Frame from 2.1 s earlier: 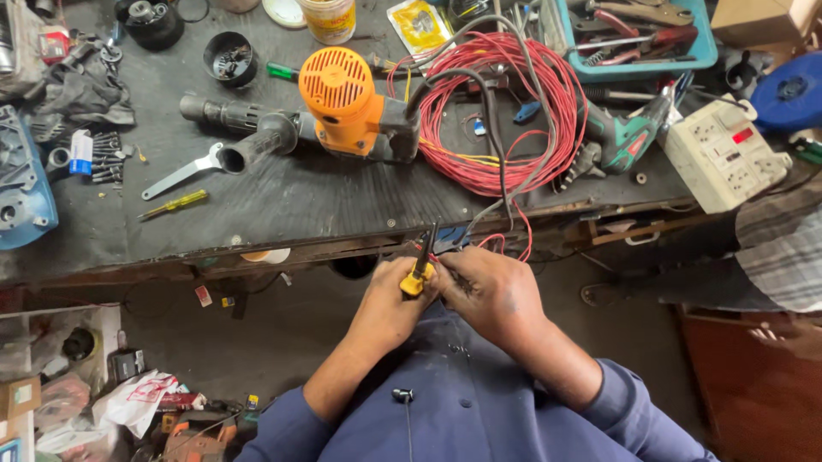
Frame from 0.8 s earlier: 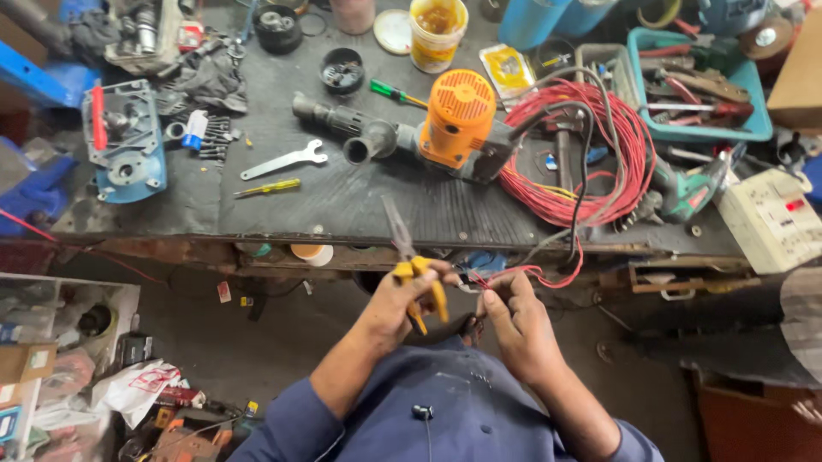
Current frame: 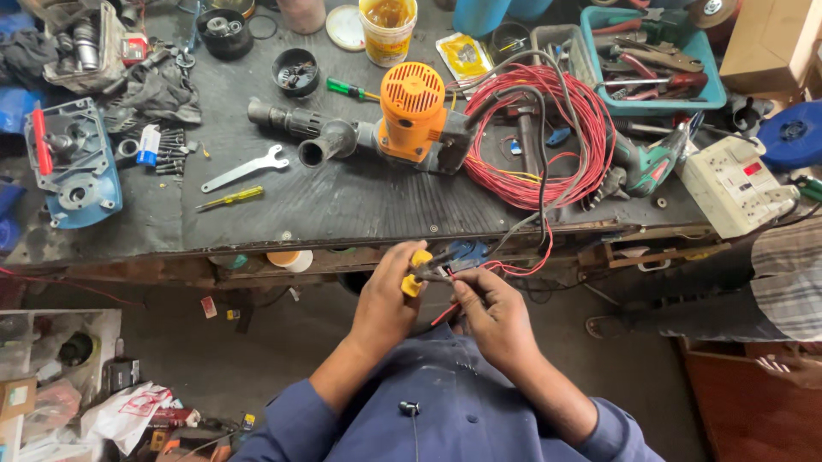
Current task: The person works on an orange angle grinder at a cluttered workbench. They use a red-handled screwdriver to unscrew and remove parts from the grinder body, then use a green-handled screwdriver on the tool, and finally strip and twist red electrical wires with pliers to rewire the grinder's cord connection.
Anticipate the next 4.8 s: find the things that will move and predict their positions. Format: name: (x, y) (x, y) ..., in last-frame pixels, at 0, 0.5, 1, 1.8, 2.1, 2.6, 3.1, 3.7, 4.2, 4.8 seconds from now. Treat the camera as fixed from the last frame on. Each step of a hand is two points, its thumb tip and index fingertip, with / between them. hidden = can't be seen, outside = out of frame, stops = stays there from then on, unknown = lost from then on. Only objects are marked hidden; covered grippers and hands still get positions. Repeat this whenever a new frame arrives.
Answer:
yellow-handled pliers: (421, 271) (426, 276) (430, 287) (416, 275) (436, 280) (434, 284) (367, 251) (210, 139) stops
thin red wire (loose end of coil): (498, 267) (501, 270) (495, 272) (495, 269) (495, 270) (502, 272) (475, 258) (474, 269) (503, 225) (462, 205)
left hand: (423, 281)/(420, 245) (423, 281)/(423, 258) (440, 305)/(438, 285) (414, 275)/(405, 237) (435, 280)/(432, 250) (444, 310)/(448, 294) (388, 251)/(369, 248) (285, 169)/(273, 153) (483, 204)/(486, 192) (429, 186)/(431, 172)
right hand: (458, 290)/(455, 286) (454, 290)/(447, 283) (423, 306)/(442, 288) (468, 287)/(459, 288) (462, 292)/(451, 286) (426, 307)/(445, 287) (432, 268)/(450, 283) (499, 261)/(492, 271) (501, 211)/(498, 225) (451, 197)/(452, 202)

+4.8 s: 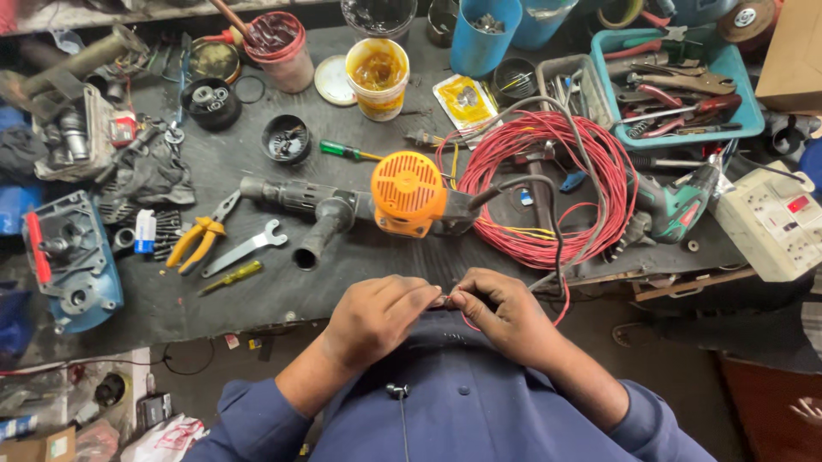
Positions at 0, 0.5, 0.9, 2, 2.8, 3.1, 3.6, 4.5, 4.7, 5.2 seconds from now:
thin red wire (loose end of coil): (467, 316) (481, 304) (467, 298) (459, 295) (497, 325) (483, 312) (508, 321) (507, 314) (513, 316) (459, 322)
left hand: (429, 303)/(431, 286) (382, 310)/(384, 299) (378, 313)/(376, 293) (389, 313)/(386, 301) (389, 308)/(390, 302) (378, 317)/(384, 293) (392, 311)/(392, 285) (409, 315)/(404, 291) (414, 311)/(414, 293) (436, 305)/(439, 295)
right hand: (456, 299)/(457, 302) (412, 308)/(416, 309) (405, 310)/(408, 311) (406, 317)/(405, 320) (409, 319)/(410, 313) (408, 316)/(411, 313) (421, 312)/(415, 299) (422, 318)/(423, 304) (426, 316)/(427, 303) (475, 332)/(462, 322)

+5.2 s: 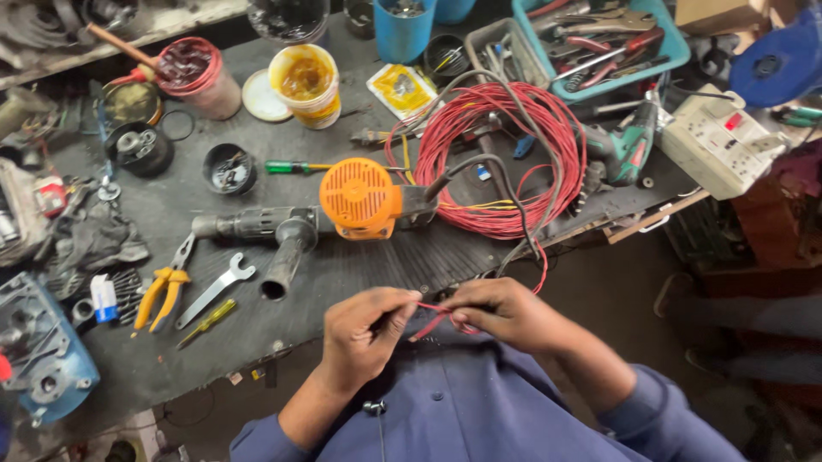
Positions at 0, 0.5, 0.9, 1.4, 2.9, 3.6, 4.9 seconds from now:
thin red wire (loose end of coil): (439, 316) (765, 28) (606, 162) (609, 155) hidden hidden hidden
left hand: (413, 305)/(414, 294) (447, 271)/(450, 260) (476, 273)/(477, 264) (467, 268)/(466, 258) outside outside outside
right hand: (459, 320)/(445, 312) (723, 57)/(734, 20) (557, 203)/(535, 188) (599, 192)/(593, 188) (369, 312)/(386, 287) (334, 373)/(338, 344) (440, 443)/(444, 425)

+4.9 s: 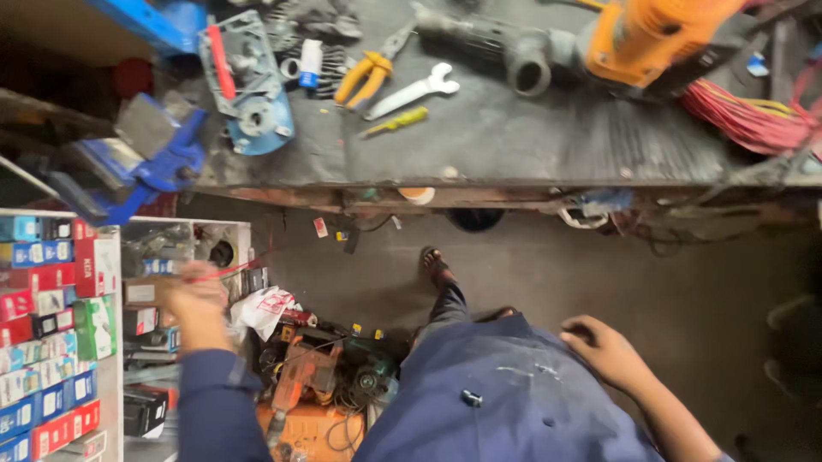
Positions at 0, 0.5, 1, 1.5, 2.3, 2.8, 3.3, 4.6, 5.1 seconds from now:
red and black test lead with plug: (234, 269) (543, 368) (632, 368) (693, 368) (586, 328) (492, 308) (722, 438) (724, 223) (773, 230)
left hand: (155, 255)/(171, 251) (454, 332)/(461, 326) (512, 314)/(503, 303) (695, 354)/(698, 348) (531, 210)/(565, 227) unknown
right hand: (560, 334)/(564, 323) (613, 333)/(557, 308) (814, 449)/(764, 401) (676, 404)/(654, 397) (636, 393)/(648, 385) (736, 388)/(740, 376) outside outside outside

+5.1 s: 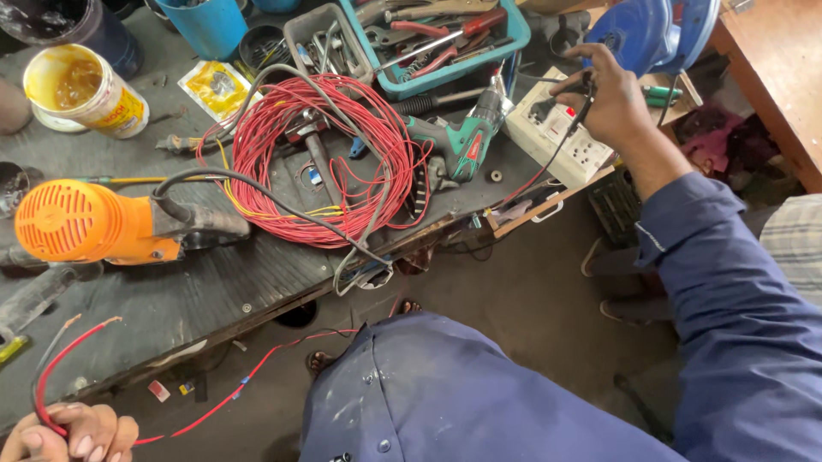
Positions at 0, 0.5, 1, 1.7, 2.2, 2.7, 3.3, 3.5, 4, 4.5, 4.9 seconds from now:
red and black test lead with plug: (240, 386) (260, 359) (277, 376) (357, 337) (327, 342) (220, 345) (192, 330) (211, 316) (266, 295) stops
left hand: (25, 419)/(80, 433) (95, 437)/(109, 424) (190, 437)/(199, 415) (331, 353)/(330, 358) (279, 368)/(287, 346) (178, 356)/(188, 342) (92, 321)/(96, 307) (101, 313)/(104, 299) (92, 297)/(79, 298) stops
right hand: (555, 97)/(568, 52) (538, 110)/(541, 68) (560, 104)/(546, 63) (370, 309)/(359, 317) (362, 306)/(363, 301) (276, 308)/(275, 308) (318, 301)/(322, 301) (346, 289)/(349, 294) (402, 241)/(401, 248) (393, 234)/(393, 240) (389, 235)/(389, 243)

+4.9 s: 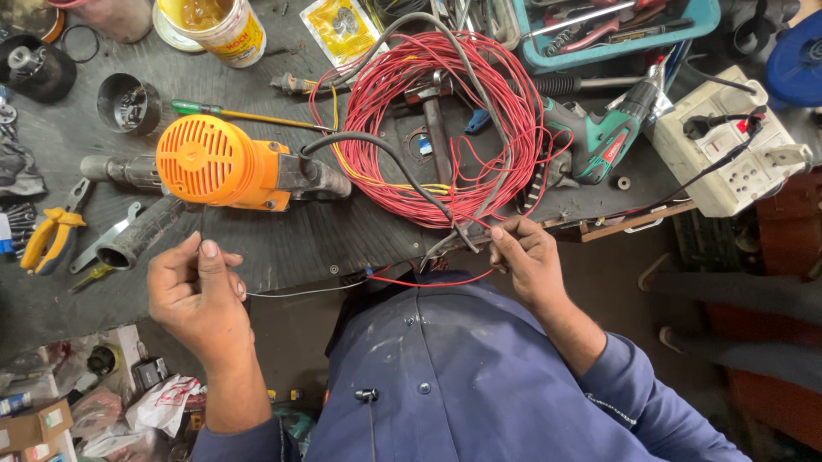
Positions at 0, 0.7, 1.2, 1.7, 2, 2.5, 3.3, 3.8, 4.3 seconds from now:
red and black test lead with plug: (371, 276) (373, 279) (371, 280) (367, 279) (362, 284) stops
left hand: (212, 244)/(201, 242) (214, 244)/(203, 243) (212, 246)/(202, 244) (203, 251)/(192, 238) (201, 259)/(192, 247) (191, 263)/(185, 250) stops

